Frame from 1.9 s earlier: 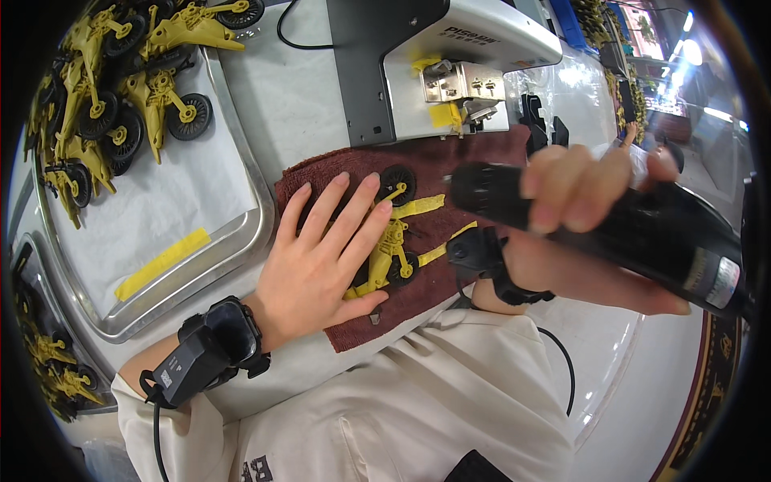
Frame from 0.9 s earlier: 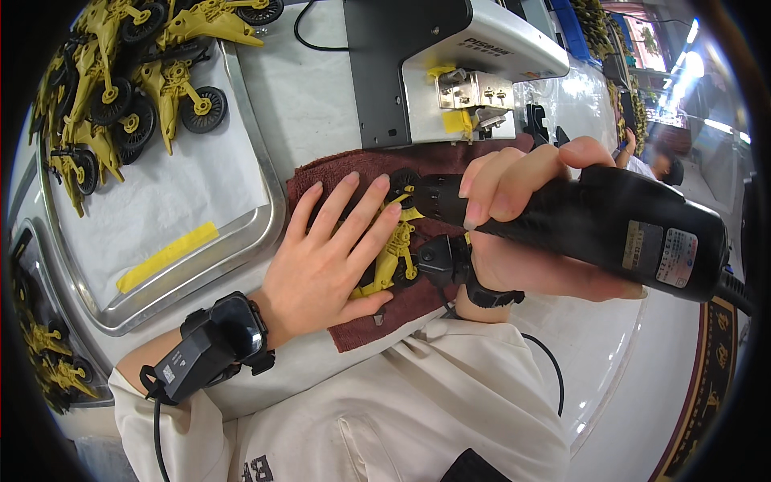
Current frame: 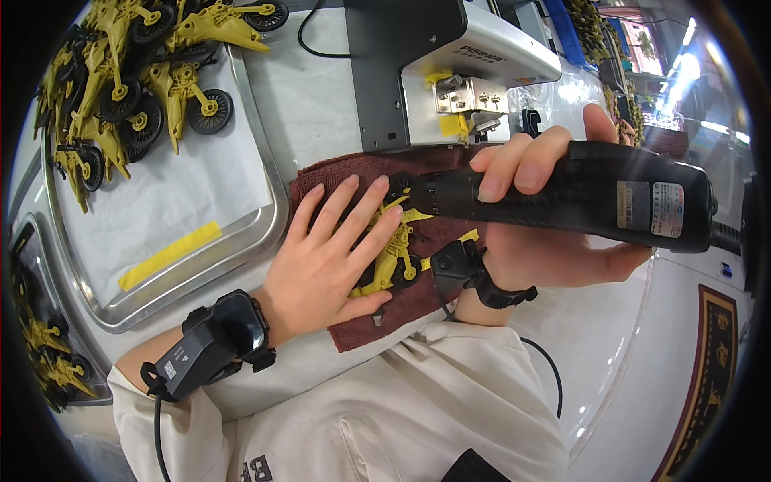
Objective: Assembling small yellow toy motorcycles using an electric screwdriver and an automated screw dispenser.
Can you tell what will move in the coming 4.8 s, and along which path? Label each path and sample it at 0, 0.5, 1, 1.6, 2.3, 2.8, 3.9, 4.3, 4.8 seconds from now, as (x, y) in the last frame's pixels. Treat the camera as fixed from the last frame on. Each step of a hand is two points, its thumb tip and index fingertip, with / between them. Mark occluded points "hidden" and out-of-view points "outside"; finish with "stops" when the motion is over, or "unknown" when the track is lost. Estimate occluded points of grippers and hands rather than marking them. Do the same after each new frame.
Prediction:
black electric screwdriver: (564, 193) (565, 199) (564, 209) (565, 211) (586, 230) (564, 259) (559, 254) (557, 255) (598, 232)
right hand: (659, 250)/(592, 85) (652, 265)/(591, 107) (657, 280)/(595, 124) (659, 272)/(602, 138) (667, 298)/(660, 179) (658, 302)/(669, 201) (660, 282)/(660, 187) (657, 283)/(657, 191) (678, 318)/(676, 175)

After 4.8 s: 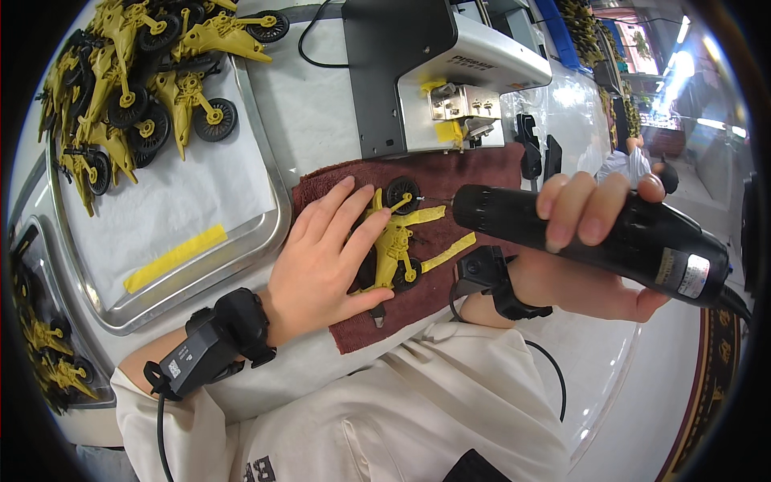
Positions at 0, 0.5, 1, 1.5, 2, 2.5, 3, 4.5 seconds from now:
black electric screwdriver: (590, 229) (554, 191) (576, 221) (582, 267) (574, 266) (580, 248) (571, 210) (554, 223)
left hand: (382, 290)/(388, 213) (382, 292)/(387, 213) (382, 284)/(394, 208) (420, 283)/(435, 244) (404, 283)/(406, 266) (383, 263)/(394, 247) (355, 227)/(358, 174) (374, 231)/(378, 195)
right hand: (673, 310)/(663, 171) (623, 245)/(563, 121) (655, 283)/(634, 149) (664, 303)/(676, 213) (662, 284)/(672, 215) (655, 268)/(649, 201) (633, 229)/(612, 153) (638, 255)/(624, 176)

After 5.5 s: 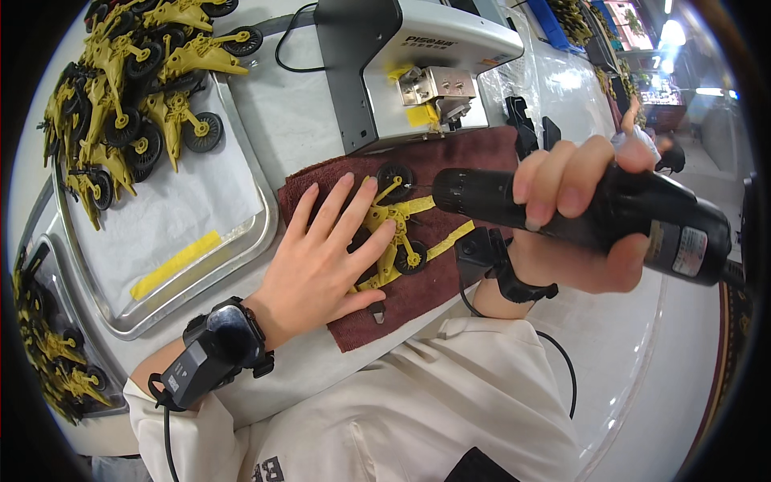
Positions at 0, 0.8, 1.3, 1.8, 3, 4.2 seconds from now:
black electric screwdriver: (584, 213) (564, 163) (553, 156) (546, 162) (602, 204) (561, 315)
left hand: (376, 295)/(388, 229) (373, 289)/(385, 229) (372, 296)/(382, 237) (379, 297)/(382, 234) (380, 291)/(387, 229) (369, 284)/(375, 193)
right hand: (638, 284)/(637, 155) (622, 227)/(586, 91) (629, 225)/(588, 87) (600, 250)/(571, 84) (678, 289)/(674, 160) (571, 386)/(623, 233)

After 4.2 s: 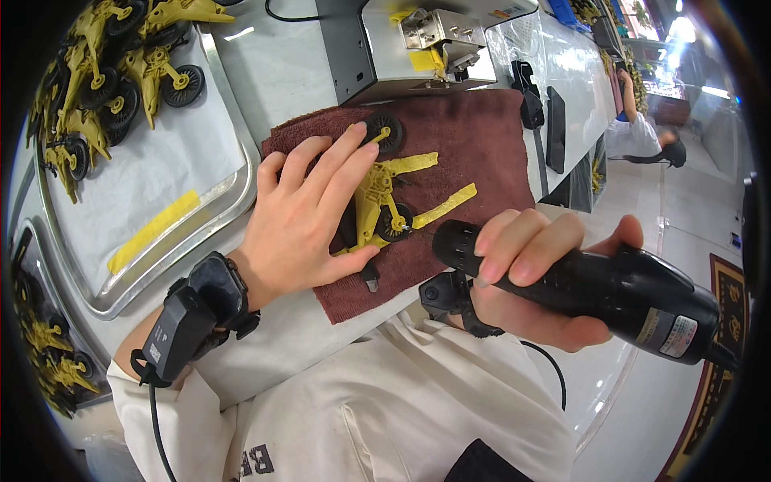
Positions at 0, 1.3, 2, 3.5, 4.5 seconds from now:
black electric screwdriver: (578, 287) (650, 125) (547, 306) (551, 144) (640, 92)
yellow toy motorcycle: hidden hidden hidden (82, 121) (368, 191)
left hand: (362, 248)/(370, 145) (359, 241)/(375, 144) (363, 244)/(370, 147) (114, 154)/(91, 75) (376, 277)/(403, 200)
right hand: (587, 367)/(643, 203) (698, 114)/(658, 47) (432, 317)/(573, 242) (549, 140)/(550, 86) (646, 89)/(647, 32)

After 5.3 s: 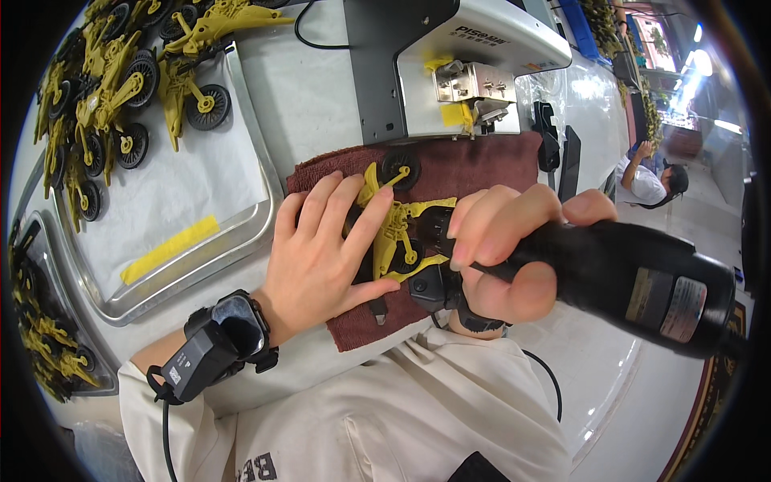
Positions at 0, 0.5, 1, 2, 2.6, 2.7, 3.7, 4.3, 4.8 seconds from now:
black electric screwdriver: (578, 265) (654, 149) (581, 295) (639, 237) (628, 268) (616, 261) (672, 212) (575, 352) (568, 330)
left hand: (391, 282)/(385, 192) (379, 283)/(376, 193) (373, 280)/(366, 188) (374, 287)/(368, 194) (376, 283)/(370, 189) (376, 282)/(370, 188) (379, 283)/(376, 188) (372, 279)/(370, 185) (373, 281)/(378, 188)
right hand: (552, 298)/(585, 180) (665, 129)/(621, 105) (522, 340)/(619, 153) (672, 230)/(689, 155) (623, 267)/(669, 157) (594, 256)/(652, 144) (692, 199)/(705, 137) (521, 376)/(620, 288) (478, 328)/(552, 281)

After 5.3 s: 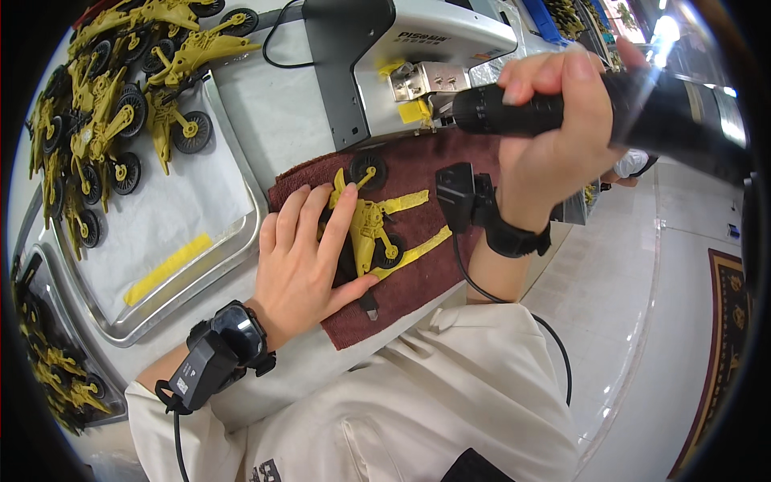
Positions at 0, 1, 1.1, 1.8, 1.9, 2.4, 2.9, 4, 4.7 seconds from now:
black electric screwdriver: (602, 111) (504, 356) (538, 312) (548, 169) (550, 163) (641, 170) (603, 236) (547, 230) (567, 268)
yellow toy motorcycle: (95, 133) (95, 133) (95, 133) (95, 133) (95, 133) (330, 278) (362, 235) (366, 229) (363, 228)
right hand: (576, 66)/(618, 36) (419, 360)/(477, 296) (518, 343)/(558, 270) (547, 157)/(545, 117) (558, 159)/(552, 119) (695, 244)/(677, 109) (640, 294)/(619, 144) (561, 308)/(541, 161) (605, 361)/(635, 159)

